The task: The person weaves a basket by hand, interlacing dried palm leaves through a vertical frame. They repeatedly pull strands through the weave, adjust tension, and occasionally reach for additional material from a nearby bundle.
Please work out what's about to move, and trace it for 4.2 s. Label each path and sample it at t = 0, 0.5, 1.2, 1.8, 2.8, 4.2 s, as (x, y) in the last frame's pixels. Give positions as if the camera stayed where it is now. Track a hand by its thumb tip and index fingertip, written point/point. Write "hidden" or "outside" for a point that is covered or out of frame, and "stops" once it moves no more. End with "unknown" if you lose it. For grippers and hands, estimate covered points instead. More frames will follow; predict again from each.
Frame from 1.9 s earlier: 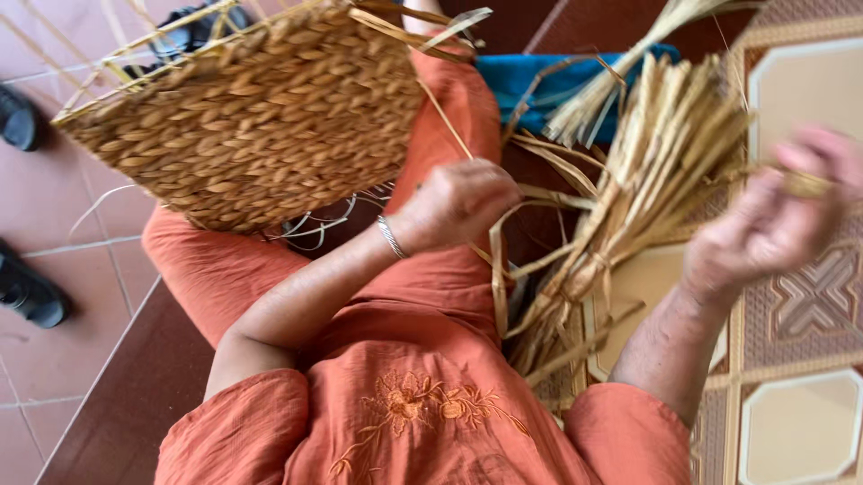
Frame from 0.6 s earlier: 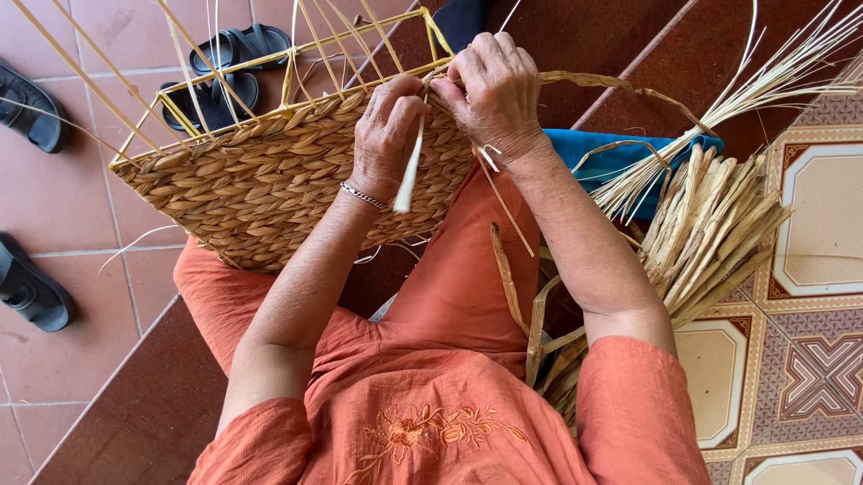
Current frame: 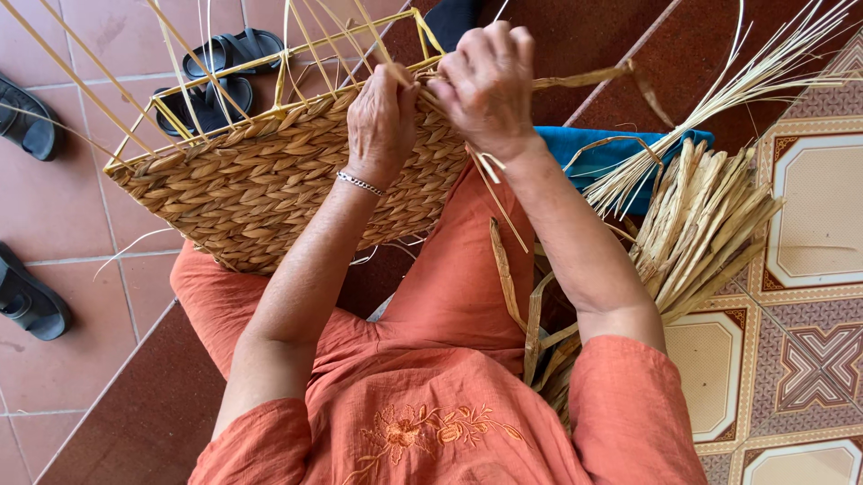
woven basket with yellow frame: (286, 168) (278, 174) (270, 173) (272, 166) (281, 166) (292, 144)
dried palm leaf strand: (573, 81) (528, 78) (536, 83) (558, 69) (463, 92) (494, 32)
left hand: (410, 81)/(403, 82) (417, 60)/(420, 62) (418, 75)/(423, 64) (421, 79)/(430, 72) (429, 62)/(428, 62) (414, 80)/(427, 40)
right hand: (427, 75)/(451, 64) (471, 155)/(475, 127) (591, 79)/(590, 75) (449, 87)/(429, 77) (450, 44)/(445, 38) outside

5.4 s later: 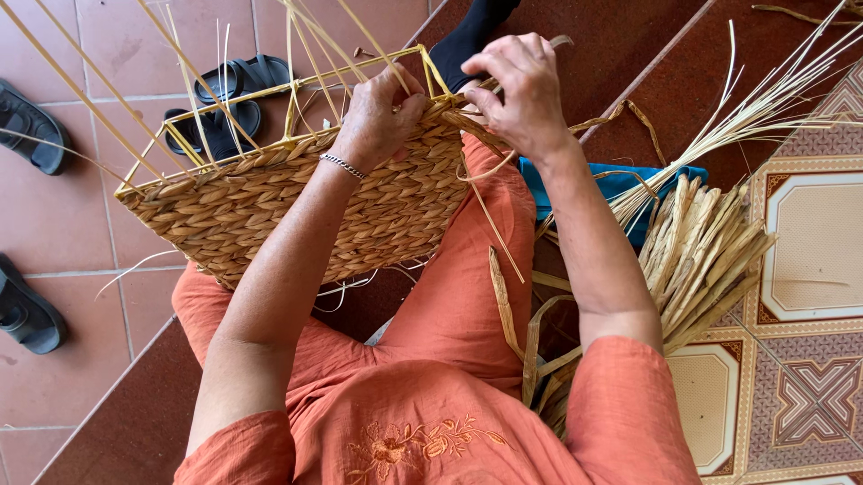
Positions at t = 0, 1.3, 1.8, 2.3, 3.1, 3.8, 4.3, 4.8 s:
dried palm leaf strand: (465, 115) (469, 112) (479, 119) (479, 116) (503, 131) (534, 118) (478, 80) (448, 132)
left hand: (418, 98)/(412, 100) (423, 106)/(419, 96) (446, 115)/(438, 120) (446, 110)/(434, 104) (447, 98)/(446, 96) (389, 136)/(412, 132) (390, 141)/(414, 134) (445, 187)/(447, 156)
right hand: (462, 92)/(472, 89) (484, 118)/(485, 113) (470, 95)/(459, 86) (480, 88)/(480, 94) (505, 157)/(507, 158) (486, 137)/(494, 137) (468, 82)/(467, 73) (457, 72)/(457, 79)

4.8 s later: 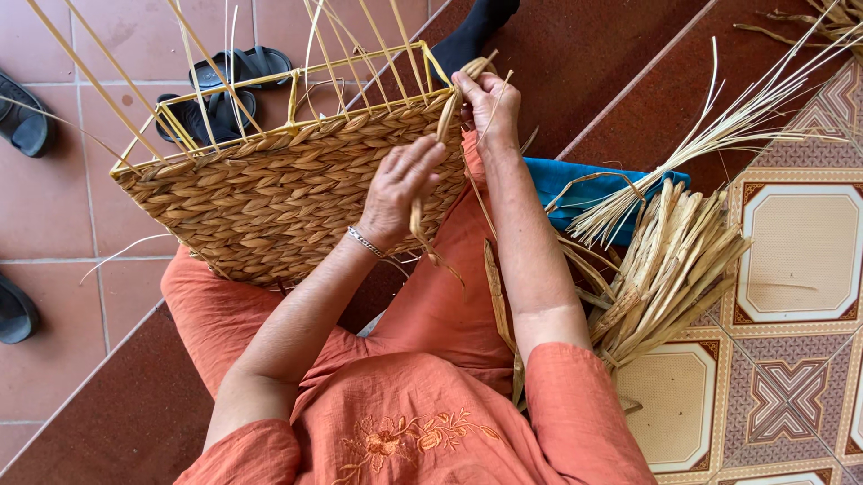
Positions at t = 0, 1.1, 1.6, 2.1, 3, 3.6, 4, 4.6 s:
woven basket with yellow frame: (290, 178) (300, 174) (303, 174) (308, 174) (301, 174) (309, 178) (302, 173) (293, 171)
dried palm leaf strand: (445, 121) (443, 171) (439, 171) (444, 166) (440, 173) (457, 169) (474, 204) (369, 163)
left hand: (440, 174)/(443, 144) (410, 97)/(431, 93) (408, 97)/(396, 87) (397, 123)/(390, 118) (441, 76)/(427, 76) (458, 43)/(462, 28) (519, 52)/(512, 52) (326, 205)/(312, 210)
right hand: (455, 64)/(455, 71) (453, 81)/(436, 85) (449, 82)/(448, 88) (452, 72)/(446, 80) (448, 72)/(454, 69) (455, 67)/(455, 63) (466, 70)/(463, 66) (533, 74)/(542, 63)

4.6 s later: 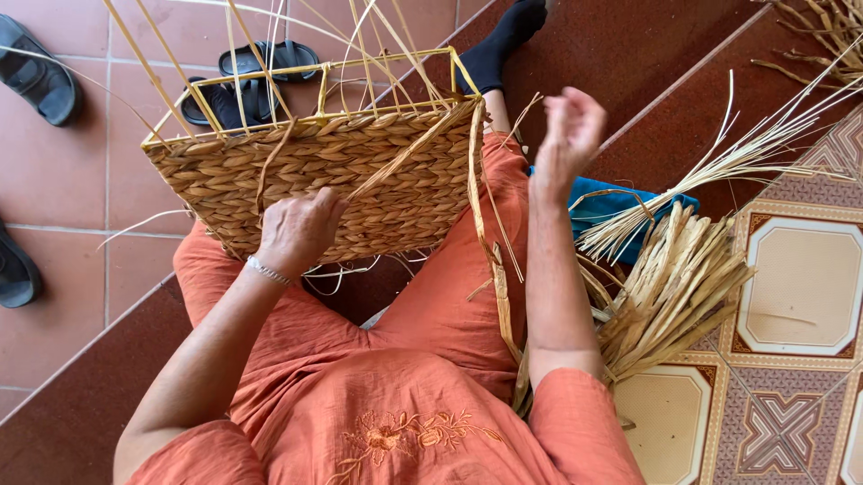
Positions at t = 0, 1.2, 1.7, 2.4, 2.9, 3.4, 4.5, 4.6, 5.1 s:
dried palm leaf strand: (391, 164) (431, 110) (457, 154) (349, 185) (349, 151) (331, 157) (377, 118) (375, 111) (362, 84)
left hand: (345, 201)/(331, 204) (457, 113)/(448, 94) (465, 142)/(459, 131) (436, 154)/(434, 116) (431, 122)/(432, 117) (419, 135)/(424, 129) (367, 125)/(348, 124) (361, 108)/(343, 106) (420, 100)/(421, 62)
right hand: (562, 94)/(571, 84) (465, 106)/(467, 91) (480, 108)/(467, 89) (460, 111)/(457, 108) (461, 90)/(470, 91) (457, 86)/(470, 89) (456, 103)/(441, 97) (455, 125)/(445, 106) (456, 94)/(455, 92)

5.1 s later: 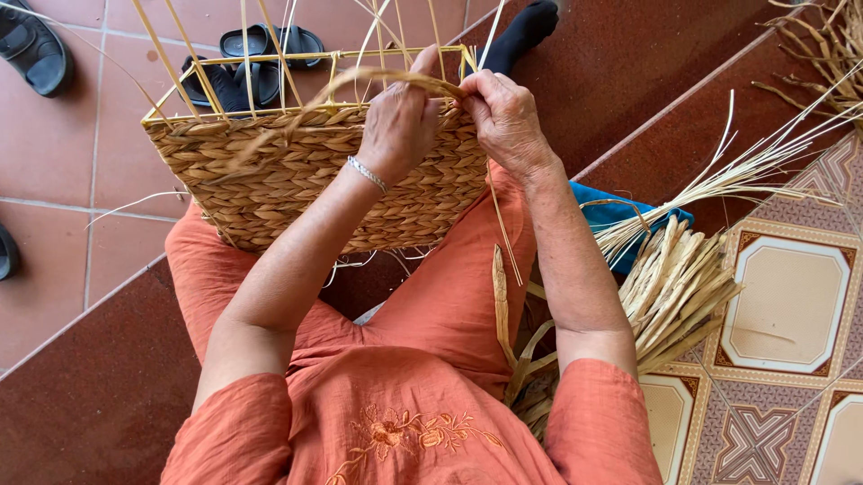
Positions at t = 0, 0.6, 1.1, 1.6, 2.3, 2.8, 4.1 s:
dried palm leaf strand: (371, 74) (381, 147) (403, 126) (411, 124) (379, 89) (391, 95) (384, 116)
left hand: (428, 95)/(433, 56) (445, 161)/(447, 125) (382, 137)/(368, 139) (387, 166)/(388, 130) (392, 118)/(378, 81) (419, 96)/(414, 91) (363, 128)/(357, 132)
right hand: (467, 91)/(465, 89) (451, 98)/(453, 97) (455, 90)/(461, 92) (450, 87)/(477, 61) (440, 98)/(442, 92) (443, 93)/(445, 87) (438, 82)/(447, 82)

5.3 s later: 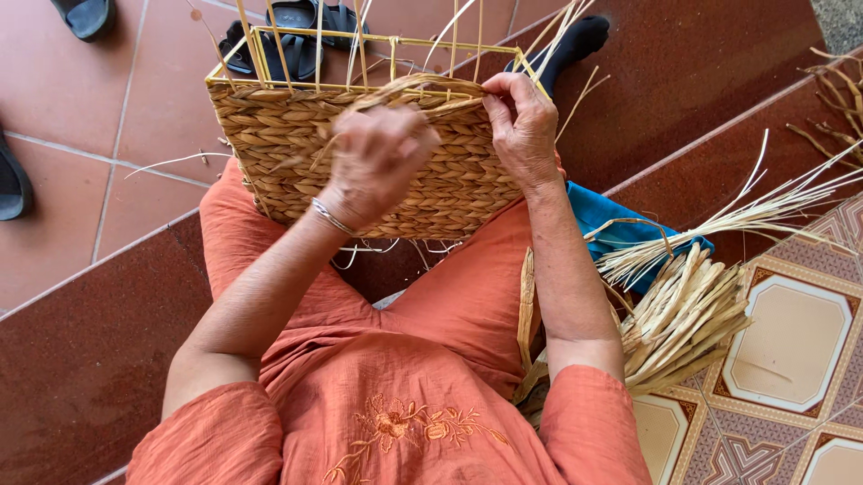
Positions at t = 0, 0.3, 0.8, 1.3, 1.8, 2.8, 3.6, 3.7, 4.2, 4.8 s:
woven basket with yellow frame: (371, 141) (367, 143) (369, 146) (369, 147) (371, 145) (380, 149) (380, 147) (381, 150) stops
dried palm leaf strand: (398, 86) (388, 50) (383, 109) (421, 114) (385, 124) (403, 97) (410, 74) (406, 82) (425, 114) (418, 110)
left hand: (416, 142)/(427, 133) (456, 86)/(461, 37) (416, 106)/(443, 118) (394, 130)/(392, 92) (352, 134)/(345, 137) (397, 120)/(379, 88) (409, 114)/(426, 131) (429, 150)/(449, 150) (399, 118)/(398, 111) (398, 114)/(371, 124)
right hand: (487, 92)/(489, 86) (481, 94)/(485, 89) (476, 91)/(483, 92) (458, 108)/(466, 106) (471, 89)/(480, 94) (468, 106)/(468, 93) (464, 102)/(469, 98) (458, 99)/(460, 100) (458, 98)/(462, 102) (474, 102)/(473, 82)

